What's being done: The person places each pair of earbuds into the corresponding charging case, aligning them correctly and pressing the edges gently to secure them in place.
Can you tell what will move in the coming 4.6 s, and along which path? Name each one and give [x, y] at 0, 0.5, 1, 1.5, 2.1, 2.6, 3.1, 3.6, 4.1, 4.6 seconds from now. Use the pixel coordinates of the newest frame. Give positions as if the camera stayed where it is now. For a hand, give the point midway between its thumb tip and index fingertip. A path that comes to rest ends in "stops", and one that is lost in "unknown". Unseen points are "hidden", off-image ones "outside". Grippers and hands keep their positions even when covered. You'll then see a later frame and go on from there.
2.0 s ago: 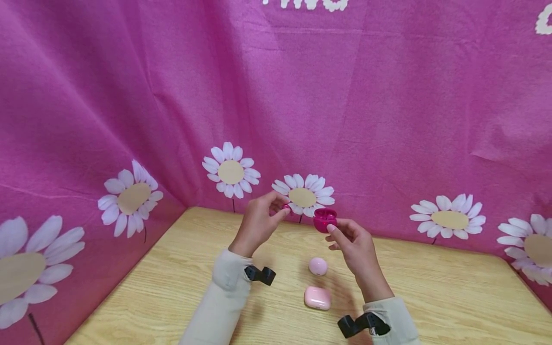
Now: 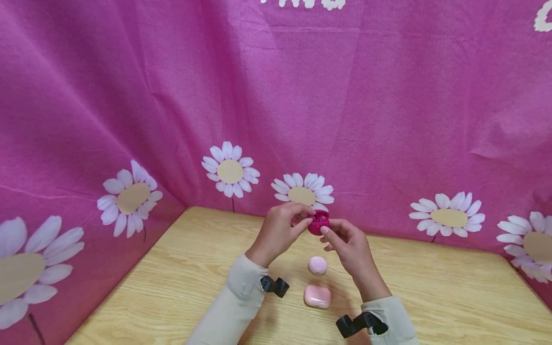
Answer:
right hand: [323, 224] [324, 223] [325, 223] [326, 223] [328, 221] [329, 221] [331, 220] [334, 216] stops

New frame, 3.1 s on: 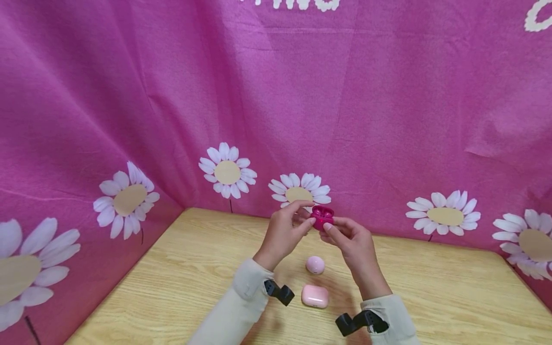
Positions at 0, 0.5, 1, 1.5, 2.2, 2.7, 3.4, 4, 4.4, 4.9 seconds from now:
left hand: [317, 211] [316, 210] [316, 210] [316, 211] [317, 211] [317, 213] [314, 213] [313, 216] [314, 218] [314, 223]

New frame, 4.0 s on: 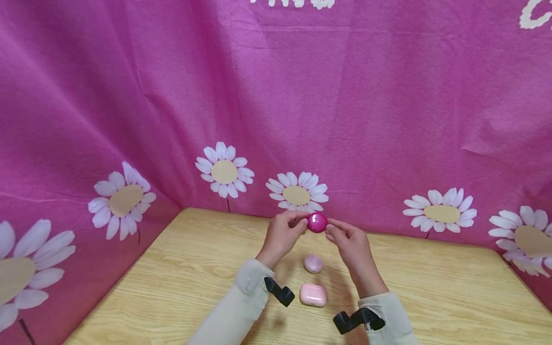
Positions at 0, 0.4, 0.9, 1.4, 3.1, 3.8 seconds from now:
magenta round charging case: [317, 222] [318, 224] [317, 227] [315, 235] [313, 245] [313, 245]
left hand: [311, 215] [311, 217] [312, 222] [311, 231] [310, 241] unknown
right hand: [329, 220] [328, 224] [327, 228] [324, 236] [327, 243] unknown

